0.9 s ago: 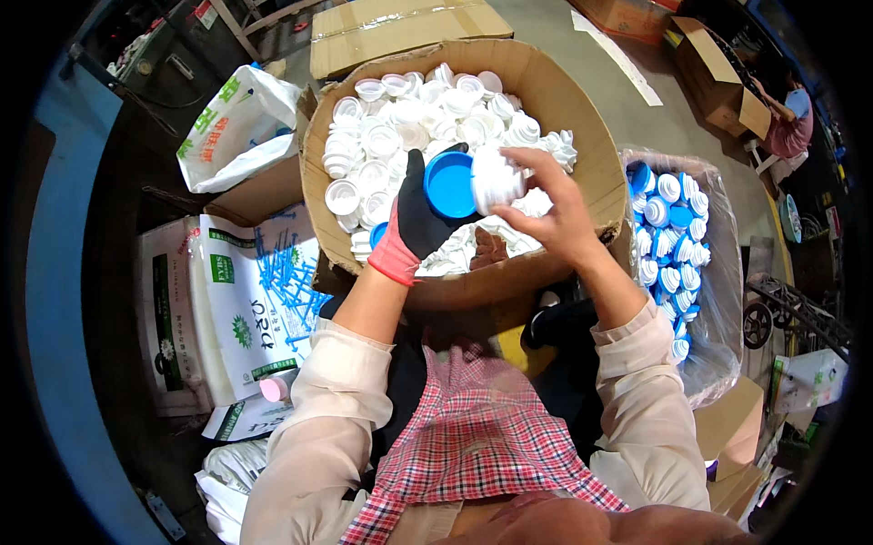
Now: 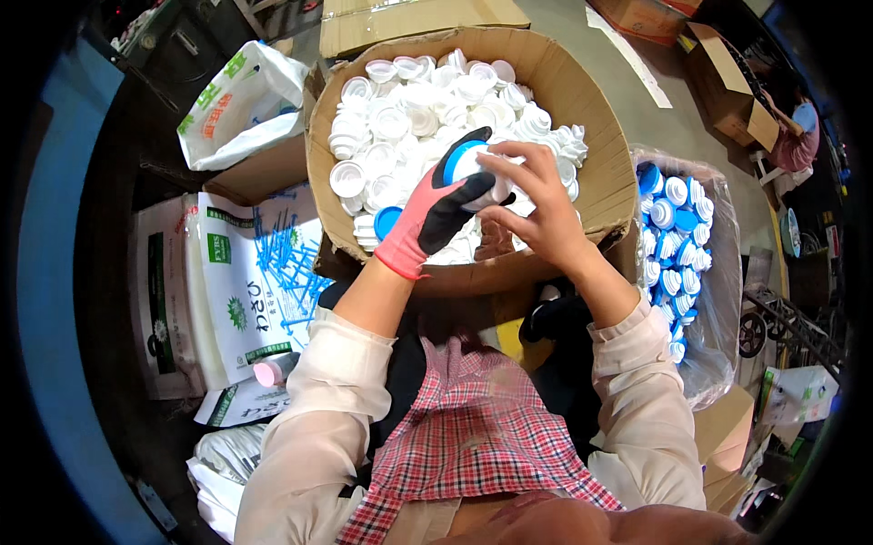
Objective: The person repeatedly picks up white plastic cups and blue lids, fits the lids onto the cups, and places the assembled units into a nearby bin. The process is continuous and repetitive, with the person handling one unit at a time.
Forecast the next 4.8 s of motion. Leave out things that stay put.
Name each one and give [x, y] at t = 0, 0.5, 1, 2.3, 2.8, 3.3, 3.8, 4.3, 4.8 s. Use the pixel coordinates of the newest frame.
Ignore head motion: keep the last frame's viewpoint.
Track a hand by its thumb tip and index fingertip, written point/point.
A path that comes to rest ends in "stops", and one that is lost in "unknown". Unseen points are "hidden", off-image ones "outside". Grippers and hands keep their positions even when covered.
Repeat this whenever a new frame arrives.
blue plastic lid: [460, 162] [484, 159] [684, 261] hidden hidden hidden hidden hidden hidden
white ribbed plastic cup: [483, 177] [490, 184] [677, 270] hidden hidden hidden hidden hidden hidden
blue plastic lid: [387, 221] [387, 221] [387, 221] [402, 230] [396, 179] [394, 151] [467, 183] [485, 184] [478, 183]
white ribbed plastic cup: hidden hidden hidden hidden hidden hidden [529, 180] [543, 188] [514, 191]
left hand: [485, 180]/[490, 146] [480, 204]/[477, 159] [455, 173]/[466, 161] [364, 147]/[373, 134] [376, 174]/[352, 165] [332, 141]/[370, 124] [471, 187]/[474, 150] [469, 155]/[508, 150] [497, 192]/[505, 157]
right hand: [489, 209]/[495, 145] [497, 209]/[501, 155] [672, 268]/[684, 261] [437, 227]/[421, 205] [393, 152]/[390, 151] [447, 153]/[445, 146] [528, 212]/[518, 146] [542, 212]/[534, 166] [506, 222]/[525, 168]

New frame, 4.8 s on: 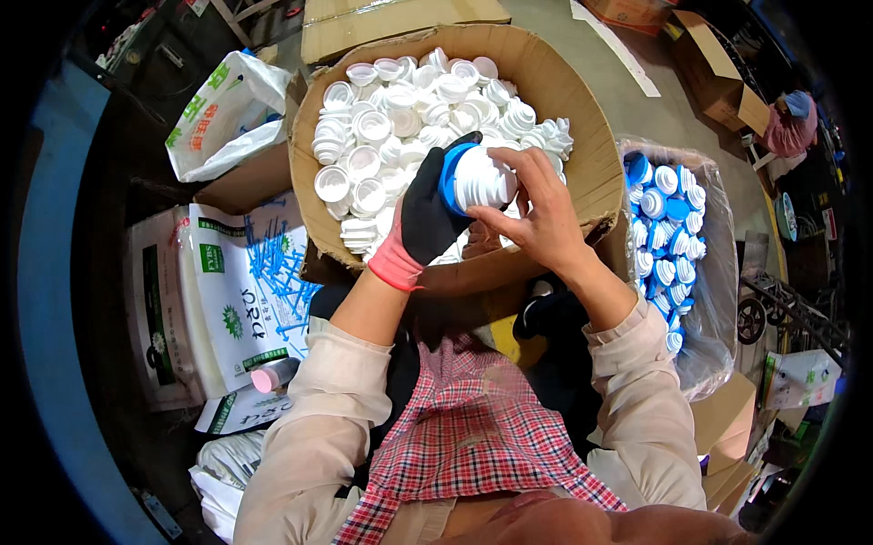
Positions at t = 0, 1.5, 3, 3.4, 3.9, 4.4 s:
blue plastic lid: [454, 177] [478, 167] hidden hidden hidden hidden
clear plastic bin liner: [715, 270] [715, 270] [715, 270] [712, 360] [723, 372] [694, 377]
left hand: [468, 183]/[477, 148] [455, 181]/[456, 173] [429, 233]/[438, 213] [431, 230]/[438, 208] [440, 234]/[448, 214] [444, 231]/[451, 213]
right hand: [478, 213]/[495, 157] [492, 174]/[486, 165] [599, 371]/[597, 363] [639, 378]/[637, 376] [693, 400]/[691, 400] [614, 375]/[611, 358]

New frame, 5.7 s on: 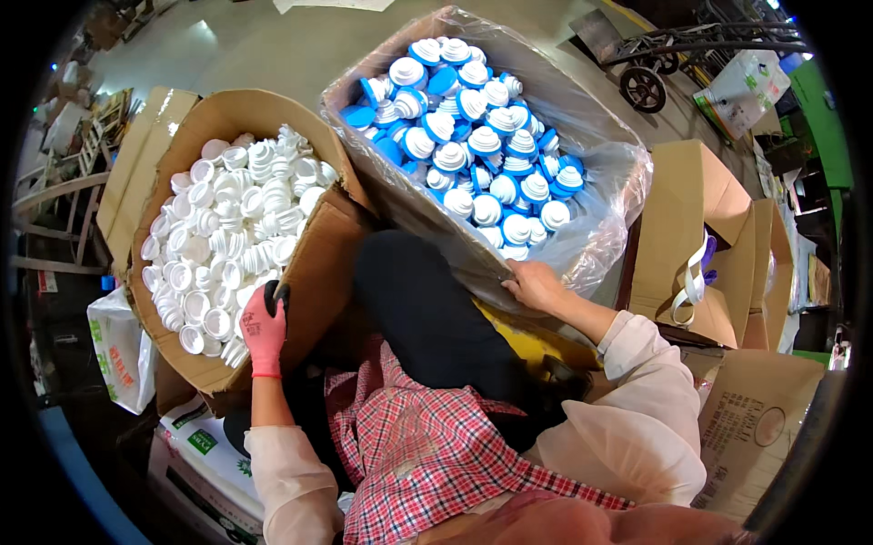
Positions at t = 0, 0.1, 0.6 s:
clear plastic bin liner: [587, 211] [592, 216] [612, 224]
right hand: [504, 287]/[510, 270] [505, 285]/[510, 268] [433, 258]/[430, 231]

